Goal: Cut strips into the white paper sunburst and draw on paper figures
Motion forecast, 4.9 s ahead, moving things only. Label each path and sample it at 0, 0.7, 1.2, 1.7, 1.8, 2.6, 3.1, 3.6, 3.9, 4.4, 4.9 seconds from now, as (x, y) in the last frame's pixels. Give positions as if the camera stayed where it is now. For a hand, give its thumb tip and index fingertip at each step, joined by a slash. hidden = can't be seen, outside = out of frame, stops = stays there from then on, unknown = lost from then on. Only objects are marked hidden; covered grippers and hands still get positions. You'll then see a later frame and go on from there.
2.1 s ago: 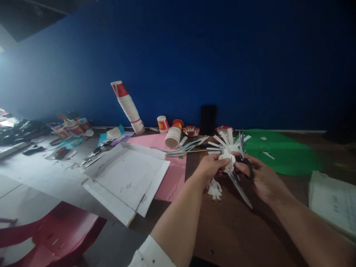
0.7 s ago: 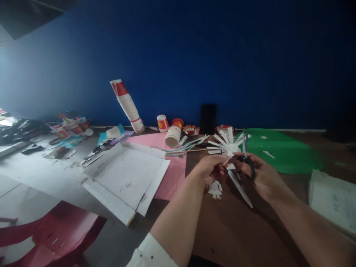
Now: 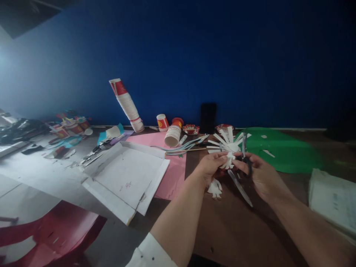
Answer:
black-handled scissors: (246, 156) (245, 155) (245, 156) (246, 155) (243, 154) (243, 154) (243, 162) (239, 170) (234, 172) stops
white paper figure with red back: (229, 160) (230, 159) (233, 162) (229, 160) (228, 160) (229, 161) (217, 154) (215, 154) (225, 154) (229, 161) (230, 163)
left hand: (230, 157)/(231, 154) (231, 158)/(230, 153) (236, 159)/(233, 155) (231, 154)/(226, 159) (230, 155)/(226, 159) (232, 156)/(226, 160) (218, 151)/(219, 152) (220, 156)/(220, 151) (226, 152)/(221, 154) (235, 154)/(229, 158) (238, 157)/(230, 160)
right hand: (232, 163)/(235, 154) (233, 163)/(236, 154) (233, 165)/(238, 154) (232, 164)/(236, 154) (231, 165)/(235, 153) (233, 162)/(234, 154) (244, 168)/(246, 167) (237, 177)/(235, 172) (234, 159)/(231, 160) (232, 161)/(229, 162) (233, 163)/(234, 165)

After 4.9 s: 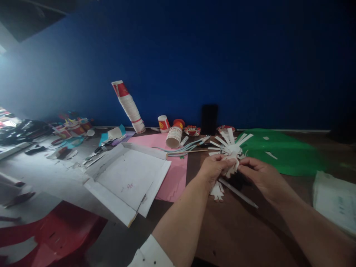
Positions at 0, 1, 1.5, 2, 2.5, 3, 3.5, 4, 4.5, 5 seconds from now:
black-handled scissors: (235, 175) (235, 175) (239, 165) (242, 155) (225, 162) (221, 164) (221, 164) (221, 163) (228, 163) (228, 164)
white paper figure with red back: (232, 165) (217, 154) (217, 152) (216, 147) (209, 142) (206, 138) (206, 138) (209, 139) (217, 146) (218, 146)
left hand: (240, 159)/(232, 162) (217, 156)/(216, 152) (216, 153)/(212, 152) (214, 149)/(213, 149) (210, 146)/(207, 148) (207, 142)/(205, 145) (208, 142)/(205, 145) (210, 145)/(210, 148) (219, 150)/(218, 152) (218, 150)/(218, 152)
right hand: (235, 165)/(235, 167) (238, 164)/(232, 160) unknown

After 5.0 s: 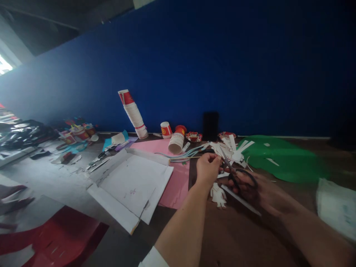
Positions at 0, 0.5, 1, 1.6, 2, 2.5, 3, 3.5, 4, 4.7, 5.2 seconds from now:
left hand: (220, 156)/(220, 158) (223, 159)/(222, 160) (225, 157)/(222, 161) (226, 156)/(222, 161) (227, 156)/(221, 161) (226, 156)/(221, 161) (228, 156)/(222, 162) (228, 158)/(222, 162) (230, 160)/(222, 164) stops
right hand: (234, 172)/(224, 171) (231, 172)/(226, 171) (233, 171)/(227, 171) (237, 169)/(232, 168) (237, 169)/(231, 168) (238, 169)/(232, 169) (238, 169)/(231, 170) (239, 172)/(235, 178) (238, 174)/(240, 185) (237, 175)/(237, 183) (237, 178)/(234, 181)

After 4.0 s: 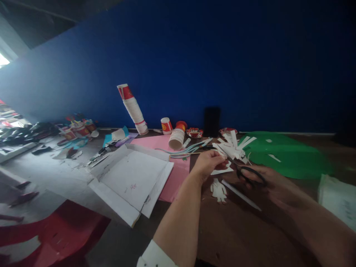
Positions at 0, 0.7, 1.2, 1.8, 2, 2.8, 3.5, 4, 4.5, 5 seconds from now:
right hand: (239, 170)/(241, 180) (238, 171)/(238, 179) (238, 174)/(235, 177) (237, 173)/(230, 167) (237, 175)/(230, 168) (237, 173)/(230, 170) (236, 174)/(230, 168) (235, 173)/(228, 169) (236, 173)/(231, 174) (236, 173)/(230, 170)

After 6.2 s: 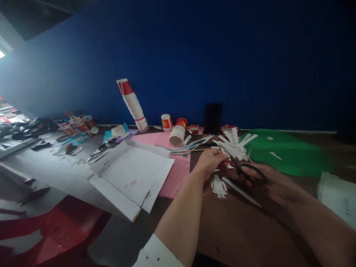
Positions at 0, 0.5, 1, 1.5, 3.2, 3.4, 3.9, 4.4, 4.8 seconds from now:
black-handled scissors: (239, 165) (237, 166) (235, 175) (235, 175) (233, 175) (233, 174) (237, 165) stops
white paper figure with red back: (228, 152) (226, 152) (227, 159) hidden (227, 161) (226, 161) (226, 151) stops
left hand: (228, 155)/(227, 157) (223, 149)/(218, 154) (224, 152)/(221, 153) unknown
right hand: (240, 167)/(240, 176) (240, 166)/(236, 172) (236, 173)/(239, 184) (234, 174)/(238, 185) (231, 179)/(224, 175) (232, 178)/(224, 174) (235, 170)/(230, 169) (235, 171)/(230, 171) (235, 171)/(229, 172)

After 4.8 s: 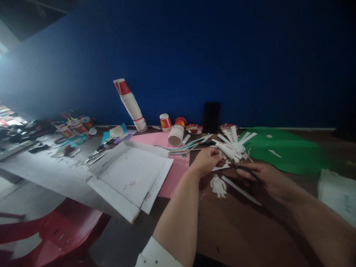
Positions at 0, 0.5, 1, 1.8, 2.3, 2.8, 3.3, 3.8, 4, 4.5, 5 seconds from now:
left hand: (222, 155)/(222, 157) (223, 155)/(222, 157) (223, 155)/(222, 158) (225, 157)/(224, 160) (225, 157)/(224, 160) (225, 156)/(224, 159) (229, 155)/(225, 159) (226, 156)/(225, 159) (227, 156)/(225, 159) (226, 156)/(225, 158) (225, 152)/(223, 156)
right hand: (234, 170)/(229, 171) (235, 170)/(230, 169) (236, 170)/(230, 169) (235, 175)/(238, 178) (235, 174)/(239, 179) (235, 172)/(240, 178) (236, 170)/(238, 178) (235, 169)/(237, 177) (235, 169)/(239, 179) (234, 168)/(242, 180) (234, 168)/(238, 178)

